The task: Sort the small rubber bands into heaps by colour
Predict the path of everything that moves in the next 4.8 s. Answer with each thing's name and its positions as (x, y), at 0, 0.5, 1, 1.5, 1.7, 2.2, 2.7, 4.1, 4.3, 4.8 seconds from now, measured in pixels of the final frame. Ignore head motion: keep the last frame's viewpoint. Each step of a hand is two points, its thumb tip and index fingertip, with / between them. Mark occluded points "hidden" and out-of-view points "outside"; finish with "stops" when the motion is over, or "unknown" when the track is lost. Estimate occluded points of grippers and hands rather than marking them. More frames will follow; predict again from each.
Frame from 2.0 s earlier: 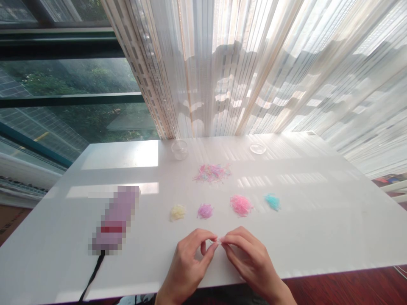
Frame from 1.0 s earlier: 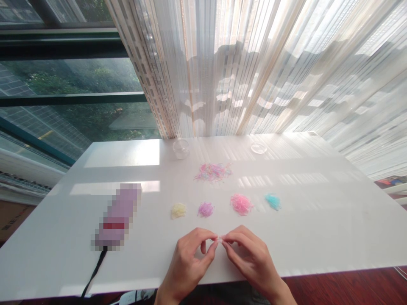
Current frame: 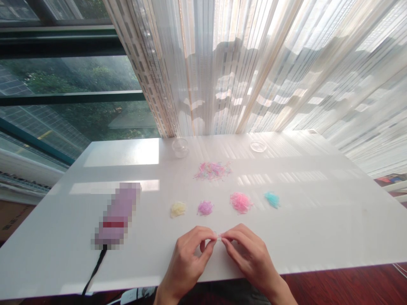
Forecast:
pink rubber band: hidden hidden hidden hidden hidden hidden (222, 238) (250, 198) (250, 199) hidden
left hand: (213, 240)/(217, 242) (212, 240)/(215, 242) (212, 240)/(215, 242) (214, 243)/(217, 239) (214, 241)/(217, 241) (212, 239)/(214, 239) (210, 239)/(213, 237) (210, 237)/(215, 236) (209, 237)/(215, 236) (218, 237)/(221, 231)
right hand: (227, 239)/(220, 240) (227, 239)/(222, 240) (227, 239)/(222, 241) (226, 241)/(222, 244) (225, 241)/(221, 245) (226, 240)/(222, 243) (227, 238)/(224, 241) (257, 205)/(248, 198) (257, 206)/(249, 198) (230, 237)/(226, 235)

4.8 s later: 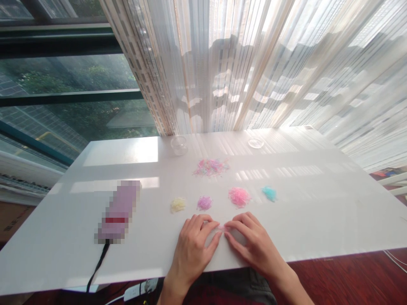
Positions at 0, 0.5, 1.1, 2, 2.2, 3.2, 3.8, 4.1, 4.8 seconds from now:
yellow rubber band: hidden hidden hidden hidden hidden hidden hidden (218, 232) (170, 207)
left hand: (217, 230)/(220, 225) (217, 228)/(221, 230) (217, 231)/(222, 231) (217, 232)/(219, 230) (216, 231)/(220, 232) (215, 233)/(217, 237) (218, 234)/(220, 237) (216, 234)/(218, 238) (164, 208)/(166, 210)
right hand: (229, 230)/(225, 228) (228, 229)/(223, 231) (230, 233)/(224, 231) (227, 232)/(221, 231) (227, 232)/(221, 231) (228, 233)/(223, 234) (227, 235)/(223, 238) stops

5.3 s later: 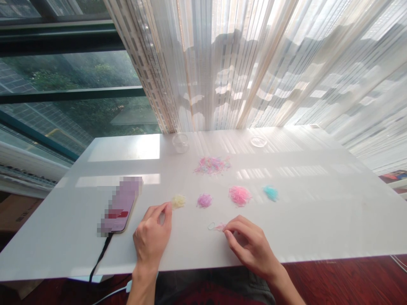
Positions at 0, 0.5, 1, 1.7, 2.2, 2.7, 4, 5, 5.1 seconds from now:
left hand: (167, 207)/(168, 207) (174, 212)/(177, 208) (215, 225)/(218, 225) (214, 227)/(217, 230) (215, 227)/(217, 227) (214, 226)/(216, 228) (214, 228)/(218, 226) (214, 232)/(220, 231) (214, 231)/(220, 230)
right hand: (228, 230)/(224, 236) (229, 230)/(222, 231) (231, 223)/(225, 222) (226, 226)/(223, 229) (226, 228)/(221, 230) (225, 228)/(220, 228) (227, 229)/(220, 228) (225, 230)/(217, 223) (225, 230)/(217, 225)

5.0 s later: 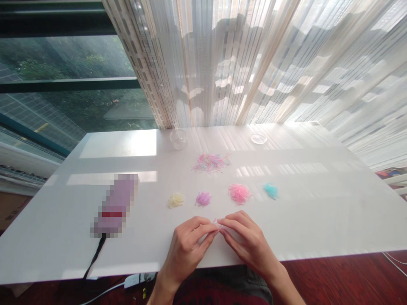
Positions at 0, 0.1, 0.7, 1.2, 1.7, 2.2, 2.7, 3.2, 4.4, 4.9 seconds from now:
pink rubber band: hidden hidden hidden hidden hidden hidden (222, 227) (255, 195) hidden hidden
right hand: (224, 229)/(216, 222) (224, 229)/(216, 225) (226, 229)/(219, 227) (226, 229)/(220, 228) (228, 227)/(221, 226) (228, 226)/(223, 227) (227, 226)/(224, 229) (258, 196)/(258, 200) (229, 226)/(226, 226) (227, 227)/(224, 230)

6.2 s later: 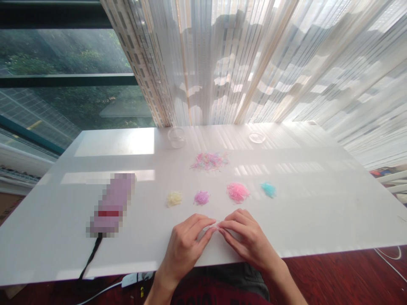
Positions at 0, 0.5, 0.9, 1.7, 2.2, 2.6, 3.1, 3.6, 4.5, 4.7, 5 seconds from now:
pink rubber band: hidden hidden hidden hidden hidden hidden (221, 226) (248, 196) (246, 199) (247, 199) hidden
left hand: (212, 227)/(217, 223) (213, 228)/(216, 227) (212, 229)/(215, 231) (214, 231)/(216, 231) (214, 230)/(216, 231) (211, 228)/(215, 229) (212, 227)/(215, 228) (212, 228)/(214, 228) (212, 228)/(215, 230) (212, 228)/(215, 229) (213, 228)/(216, 225)
right hand: (222, 229)/(214, 227) (221, 230)/(214, 228) (223, 228)/(217, 228) (223, 229)/(219, 230) (224, 229)/(219, 229) (226, 227)/(221, 228) (227, 225)/(222, 228) (253, 198)/(251, 200) (250, 198)/(249, 200) (252, 200)/(249, 200) (236, 214)/(232, 212)

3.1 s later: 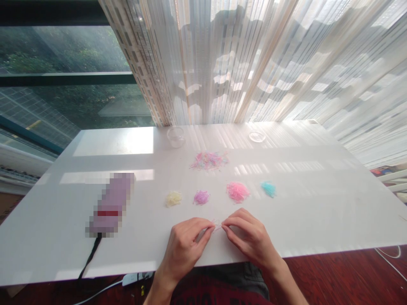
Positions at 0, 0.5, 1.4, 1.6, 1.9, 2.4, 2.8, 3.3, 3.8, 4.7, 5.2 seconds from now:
pink rubber band: (221, 225) (248, 196) (246, 198) (247, 198) hidden hidden hidden hidden hidden hidden hidden
right hand: (226, 225)/(222, 228) (253, 198)/(251, 199) (250, 197)/(249, 199) (252, 200)/(249, 200) (236, 214)/(232, 212) (223, 228)/(219, 227) (222, 229)/(219, 229) (225, 227)/(219, 229) stops

